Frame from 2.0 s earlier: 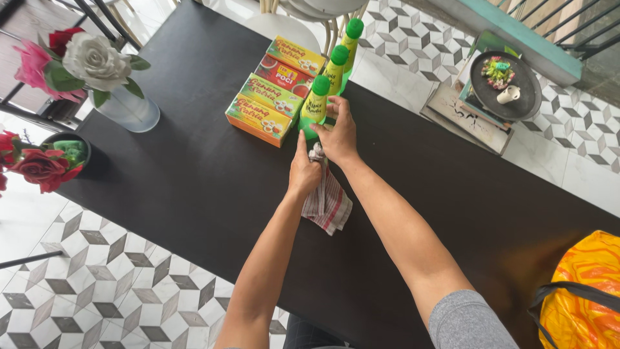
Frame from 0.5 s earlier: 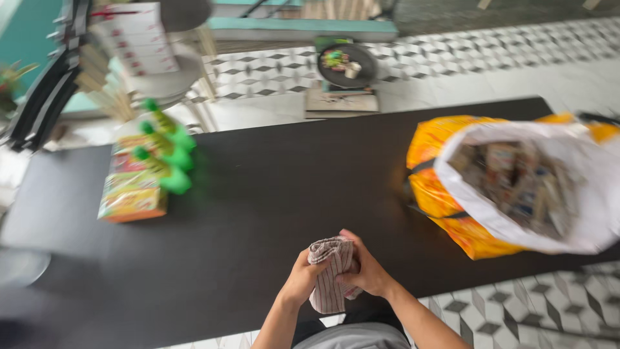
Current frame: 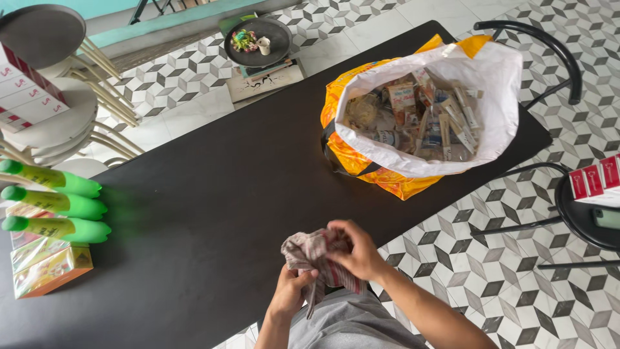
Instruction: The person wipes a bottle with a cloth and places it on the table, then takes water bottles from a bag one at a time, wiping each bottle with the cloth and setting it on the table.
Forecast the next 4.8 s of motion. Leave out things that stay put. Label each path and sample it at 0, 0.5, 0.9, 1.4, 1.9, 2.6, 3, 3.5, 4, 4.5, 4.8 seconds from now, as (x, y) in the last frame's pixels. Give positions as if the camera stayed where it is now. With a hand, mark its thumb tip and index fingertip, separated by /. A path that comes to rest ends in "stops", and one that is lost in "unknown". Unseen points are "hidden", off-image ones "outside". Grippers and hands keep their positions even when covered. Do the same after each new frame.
red-striped cloth: (318, 260) (324, 261) (325, 257) (324, 252) (316, 249) (296, 247) (295, 245) (299, 279) (329, 321) (315, 318) (338, 322)
clear water bottle with blue cap: (386, 136) (386, 136) (386, 136) (406, 151) (418, 143) (413, 182) (328, 236) (316, 247) (306, 263) (279, 261) (308, 252)
left hand: (316, 270)/(316, 257) (324, 267)/(325, 260) (325, 262)/(325, 256) (323, 261)/(324, 256) (316, 259)/(316, 253) (300, 246)/(288, 228) (345, 320)/(298, 243) (310, 288)/(283, 251) (316, 308)/(311, 268) (293, 298)/(284, 266) (320, 300)/(285, 251)
right hand: (326, 254)/(329, 229) (414, 181)/(410, 165) (416, 180)/(415, 168) (412, 169)/(415, 135) (421, 158)/(432, 131) (428, 208)/(397, 181) (328, 278)/(327, 221) (306, 279)/(304, 236) (311, 282)/(301, 245) (300, 285)/(286, 253) (315, 280)/(296, 251)

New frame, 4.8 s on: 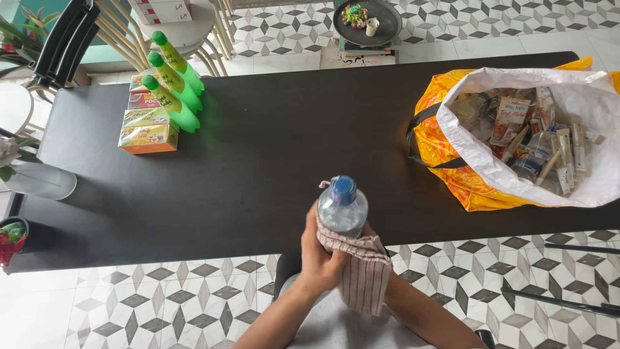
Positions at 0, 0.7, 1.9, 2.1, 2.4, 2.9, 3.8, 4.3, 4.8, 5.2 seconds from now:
red-striped cloth: (360, 264) (332, 239) (339, 214) (322, 200) (335, 219) (330, 225) (354, 260) (335, 235) (327, 235) (347, 244)
clear water bottle with blue cap: (343, 215) (377, 206) (340, 200) (337, 225) (350, 214) (341, 225) (371, 198) (341, 219) (342, 224) (354, 207)
left hand: (349, 242)/(326, 197) (312, 223)/(319, 208) (349, 227)/(312, 192) (321, 209)/(315, 178) (333, 233)/(327, 195) (327, 240)/(318, 201) (353, 275)/(341, 236) (335, 248)/(313, 206) (325, 232)/(325, 202) (343, 250)/(327, 218)
right hand: (346, 232)/(334, 208) (374, 245)/(368, 207) (344, 237)/(336, 210) (343, 260)/(332, 223) (354, 250)/(345, 213) (352, 254)/(337, 227) (385, 225)/(361, 205) (348, 239)/(343, 206) (354, 244)/(342, 209) (366, 230)/(356, 196)

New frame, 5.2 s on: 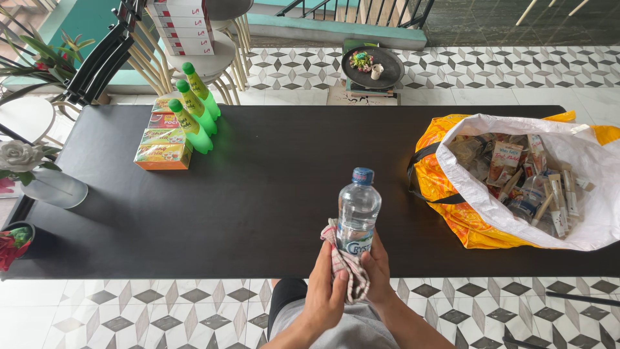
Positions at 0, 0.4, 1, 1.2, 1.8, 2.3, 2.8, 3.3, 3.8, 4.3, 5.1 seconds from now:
red-striped cloth: (348, 266) (344, 272) (333, 255) (349, 260) (353, 241) (357, 236) (347, 228) (350, 231) (334, 214) (345, 225) (336, 235)
clear water bottle with blue cap: (356, 230) (366, 224) (365, 226) (364, 223) (363, 221) (355, 222) (355, 228) (350, 229) (340, 238) (341, 240) (344, 251)
left hand: (343, 272)/(330, 239) (341, 285)/(336, 253) (335, 261)/(332, 234) (348, 277)/(346, 249) (347, 249)/(332, 214) (354, 249)/(354, 216) (346, 235)/(331, 201) (343, 231)/(337, 196) (342, 225)/(328, 191) (342, 228)/(336, 203) (338, 240)/(336, 206)
right hand: (367, 253)/(359, 219) (377, 247)/(365, 214) (379, 249)/(363, 219) (377, 248)/(361, 220) (367, 244)/(359, 220) (357, 245)/(350, 226) (358, 252)/(355, 227) (355, 247)/(349, 224) (348, 263)/(349, 226) (351, 262)/(342, 229) (366, 259)/(335, 240)

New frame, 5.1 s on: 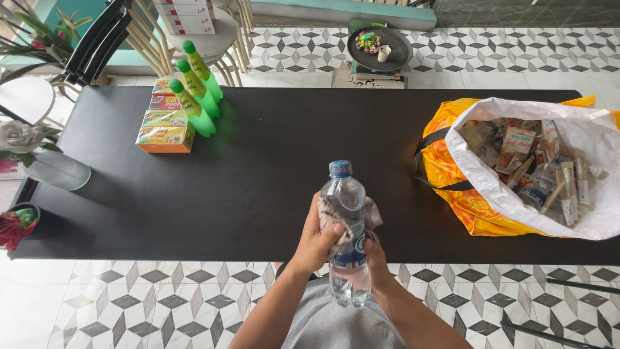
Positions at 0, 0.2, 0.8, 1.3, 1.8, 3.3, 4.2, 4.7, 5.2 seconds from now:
red-striped cloth: (339, 219) (374, 206) (346, 212) (365, 223) (360, 214) (358, 215) (364, 218) (352, 224) (364, 221)
clear water bottle with blue cap: (347, 235) (350, 220) (323, 232) (329, 227) (336, 235) (343, 238) (344, 244) stops
left hand: (341, 224)/(339, 189) (332, 220)/(324, 189) (321, 241)/(333, 215) (342, 236)/(316, 193) (340, 238)/(319, 200) (344, 234)/(326, 203) (346, 239)/(329, 208) (344, 235)/(326, 203) (342, 235)/(331, 206)
right hand: (370, 243)/(338, 224) (367, 231)/(358, 205) (341, 246)/(350, 206) (351, 235)/(353, 209) (348, 233)/(357, 193) (339, 242)/(345, 213) (355, 228)/(370, 193) (336, 245)/(345, 219) (351, 238)/(359, 208)

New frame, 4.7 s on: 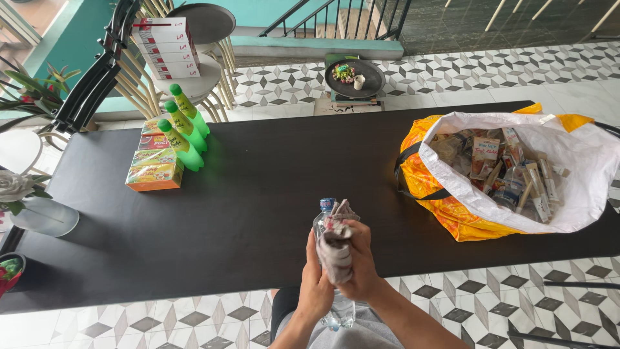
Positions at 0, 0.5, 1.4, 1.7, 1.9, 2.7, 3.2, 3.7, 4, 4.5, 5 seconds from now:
red-striped cloth: (336, 244) (349, 241) (329, 291) (359, 237) (368, 221) (350, 264) (352, 305) (379, 243) (376, 241) (373, 256) (366, 250)
clear water bottle with blue cap: (332, 262) (333, 265) (307, 244) (334, 257) (345, 267) (316, 252) (322, 260) (308, 251) (303, 251) (302, 251) (309, 257)
left hand: (331, 257)/(313, 227) (329, 257)/(318, 229) (298, 239)/(287, 215) (327, 251)/(315, 225) (337, 259)/(328, 232) (332, 275)/(300, 222) (326, 275)/(311, 220) (329, 260)/(286, 232) (326, 262)/(289, 234) (315, 255)/(286, 234) (337, 264)/(314, 238)
right hand: (324, 267)/(329, 240) (338, 259)/(343, 229) (324, 321)/(319, 295) (351, 268)/(352, 226) (364, 249)/(363, 212) (352, 257)/(327, 259) (361, 254)/(318, 269) (381, 252)/(354, 240) (369, 257)/(367, 232) (355, 280)/(361, 244) (362, 250)/(352, 244)

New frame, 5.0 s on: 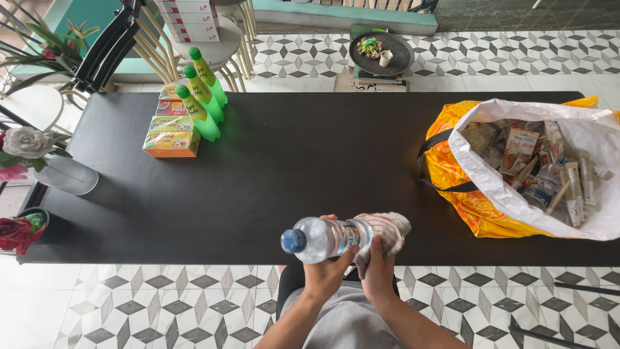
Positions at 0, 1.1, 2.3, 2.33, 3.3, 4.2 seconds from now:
red-striped cloth: (384, 236) (384, 233) (382, 249) (383, 249) (385, 247) (381, 250)
clear water bottle with blue cap: (327, 238) (346, 247) (327, 233) (325, 232) (317, 229) (319, 230)
left hand: (357, 249)/(334, 220) (365, 256)/(340, 221) (352, 244)/(332, 214) (351, 242)/(330, 214) (341, 235)/(306, 210) (342, 236)/(301, 210)
right hand: (379, 236)/(369, 229) (371, 244)/(374, 231) (367, 248)/(376, 237) stops

